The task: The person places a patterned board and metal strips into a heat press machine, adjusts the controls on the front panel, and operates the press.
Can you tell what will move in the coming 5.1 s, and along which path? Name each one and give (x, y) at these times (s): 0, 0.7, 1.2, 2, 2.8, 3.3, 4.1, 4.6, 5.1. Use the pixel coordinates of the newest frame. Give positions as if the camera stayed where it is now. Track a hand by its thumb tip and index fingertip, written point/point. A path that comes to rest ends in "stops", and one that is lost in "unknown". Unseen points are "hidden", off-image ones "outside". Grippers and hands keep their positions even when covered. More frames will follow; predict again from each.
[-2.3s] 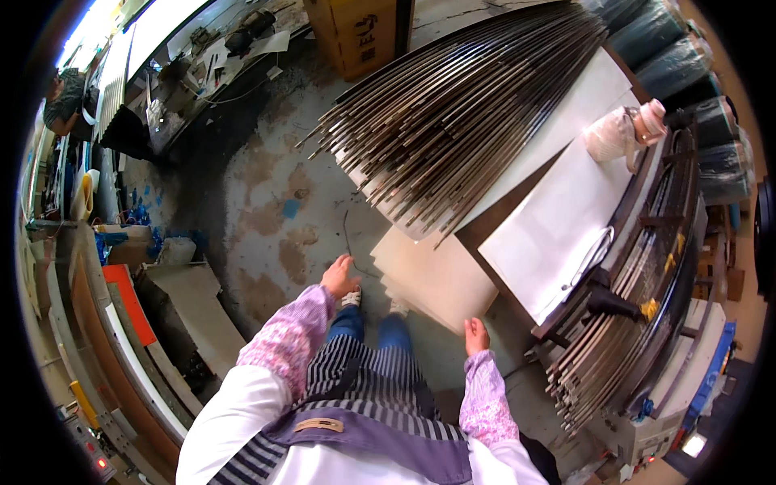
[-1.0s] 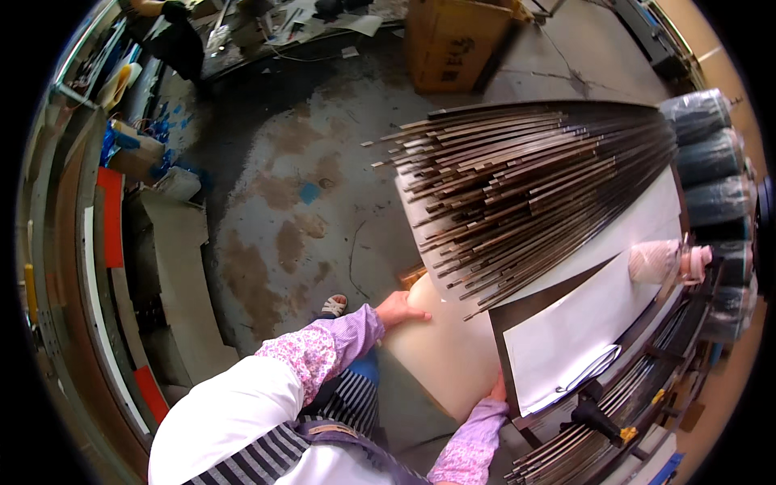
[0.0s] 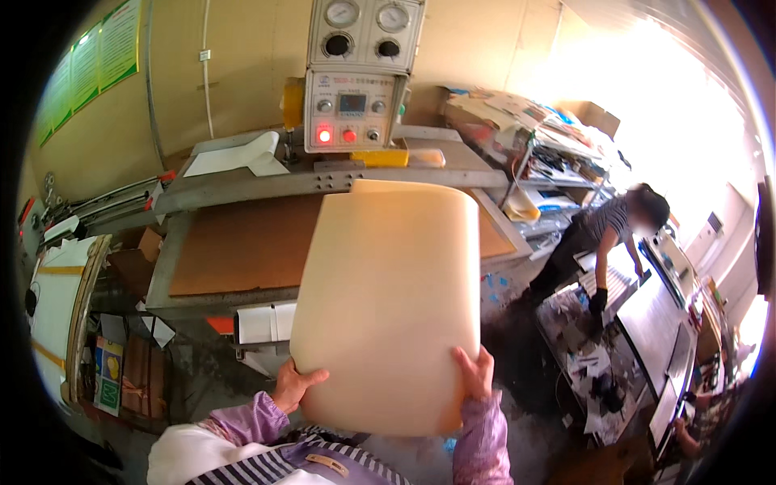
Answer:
cream rubber sheet: (388, 309) (398, 270) (408, 275) (367, 262) (266, 272) (284, 295) (333, 248) (334, 251) (367, 243)
left hand: (327, 374)/(321, 358) (463, 314)/(463, 299) (318, 320)/(297, 310) (336, 304)/(332, 302) (109, 289)/(104, 284) (193, 370)/(199, 381) (228, 305)/(230, 302) (242, 288)/(242, 287) (233, 285)/(239, 297)
right hand: (454, 352)/(455, 346) (469, 326)/(472, 309) (464, 349)/(456, 350) (388, 335)/(373, 328) (390, 360)/(382, 361) (424, 349)/(409, 349) (471, 259)/(461, 255) (471, 269)/(469, 271) (463, 268)/(458, 272)

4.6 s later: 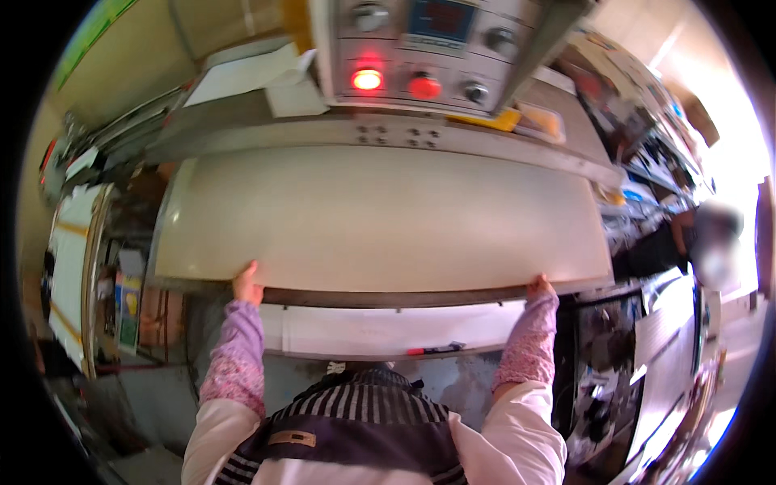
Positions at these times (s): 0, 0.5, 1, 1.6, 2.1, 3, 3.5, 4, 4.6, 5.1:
cream rubber sheet: (382, 221) (420, 228) (522, 219) stops
left hand: (255, 262)/(256, 258) (243, 259)/(252, 270) (313, 248)/(311, 230) (322, 229)/(320, 213) (390, 385)/(407, 381) (508, 339)/(519, 323) (512, 242)/(509, 225) (500, 241)/(498, 225) stops
right hand: (545, 273)/(542, 273) (538, 279)/(530, 280) (437, 308)/(459, 284) (407, 385)/(422, 374) (352, 452)/(356, 450) (480, 462)/(483, 461) (530, 423)/(532, 419) (588, 351)/(586, 347) (580, 321)/(577, 315) (579, 336)/(576, 332)

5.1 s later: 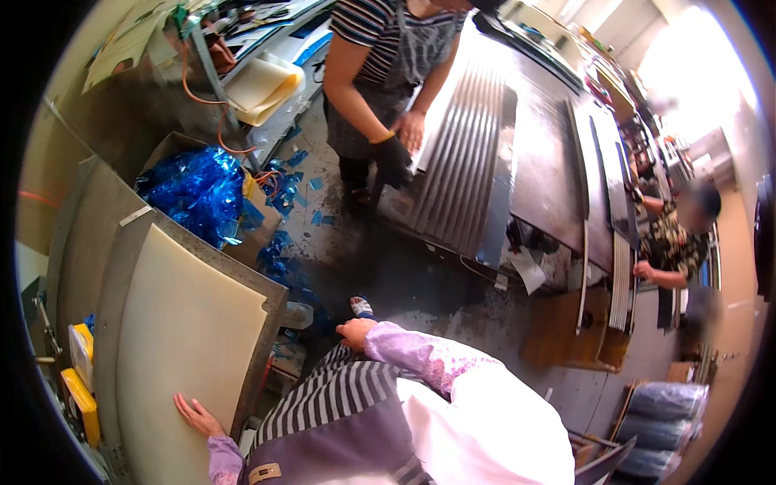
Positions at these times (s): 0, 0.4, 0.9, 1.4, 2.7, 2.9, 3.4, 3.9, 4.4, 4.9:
left hand: (191, 401)/(178, 394) (185, 393)/(173, 387) (180, 383)/(167, 378) (189, 371)/(174, 363) (203, 311)/(187, 303) unknown
right hand: (344, 342)/(342, 334) (381, 384)/(376, 373) (425, 407)/(424, 397) (423, 390)/(425, 383) (460, 192)/(471, 179) (465, 190)/(473, 175) (464, 196)/(468, 185) (464, 189)/(472, 179) (463, 187)/(471, 180) (331, 278)/(332, 276)

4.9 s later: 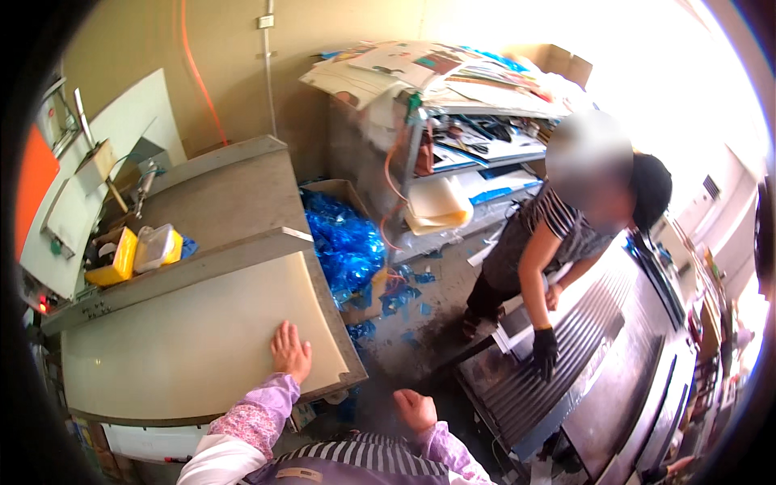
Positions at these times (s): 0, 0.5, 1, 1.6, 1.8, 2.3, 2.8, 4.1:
cartoon-patterned mat: (406, 61) (406, 61) (406, 61) (394, 60) (393, 59) (391, 60) (390, 59) (211, 340)
left hand: (304, 345)/(291, 327) (282, 318)/(273, 299) (278, 327)/(268, 308) (274, 339)/(264, 325) (275, 334)/(265, 317) (271, 340)/(261, 325) (275, 335)/(264, 317) (231, 475)/(248, 436)
right hand: (399, 393)/(399, 392) (388, 198)/(395, 189) (378, 95)/(395, 88) (408, 76)/(415, 82) (405, 77)/(409, 81) (401, 75)/(413, 82) (398, 80)/(401, 83) outside

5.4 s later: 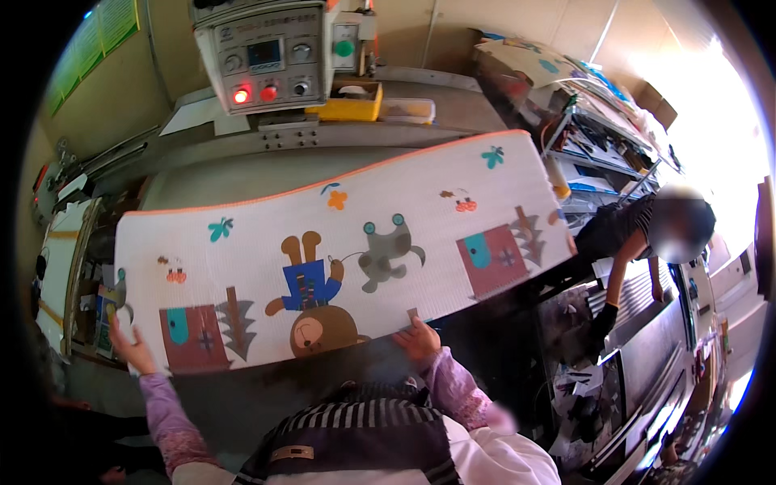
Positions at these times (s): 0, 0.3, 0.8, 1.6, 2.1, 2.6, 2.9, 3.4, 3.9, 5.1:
cartoon-patterned mat: (346, 261) (314, 263) (295, 229) (316, 199) (371, 195) stops
metal rod with black strip: hidden hidden hidden hidden (649, 396) (649, 396) (649, 396) (649, 396) (651, 396) (606, 419)
left hand: (136, 332)/(123, 320) (257, 351)/(277, 362) (208, 286)/(206, 284) (224, 239)/(224, 254) (371, 374)/(371, 373) (419, 381)/(417, 373) (424, 364)/(420, 359) (503, 380)/(499, 376) (549, 423)/(545, 416) (475, 473)/(469, 477)
right hand: (413, 318)/(403, 316) (373, 327)/(358, 333) (416, 268)/(411, 270) (398, 248)/(395, 251) (402, 426)/(402, 429) (455, 470)/(455, 468) (495, 462)/(495, 460) (563, 446)/(565, 443) (591, 437)/(586, 440) (603, 406)/(611, 394)

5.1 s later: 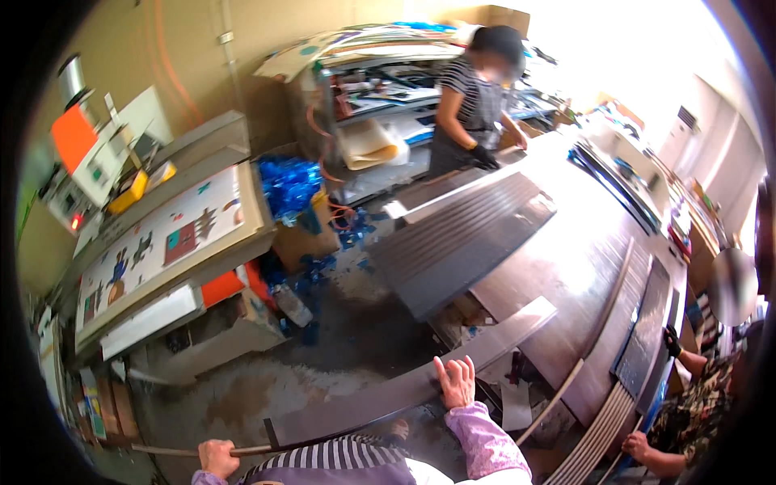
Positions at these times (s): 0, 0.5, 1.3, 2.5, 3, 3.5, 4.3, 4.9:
metal rod with black strip: (376, 403) (207, 390) (123, 289) (173, 261) (157, 239) stops
left hand: (239, 452)/(231, 453) (127, 409)/(121, 413) (73, 339)/(70, 341) (106, 287)/(104, 278) (117, 319)/(116, 308) (128, 328)/(129, 322) unknown
right hand: (446, 378)/(438, 359) (275, 359)/(250, 335) (137, 284)/(132, 275) (155, 260)/(154, 247) (147, 238)/(147, 227) (131, 259)/(127, 248) (241, 482)/(248, 484) (308, 463)/(320, 461)

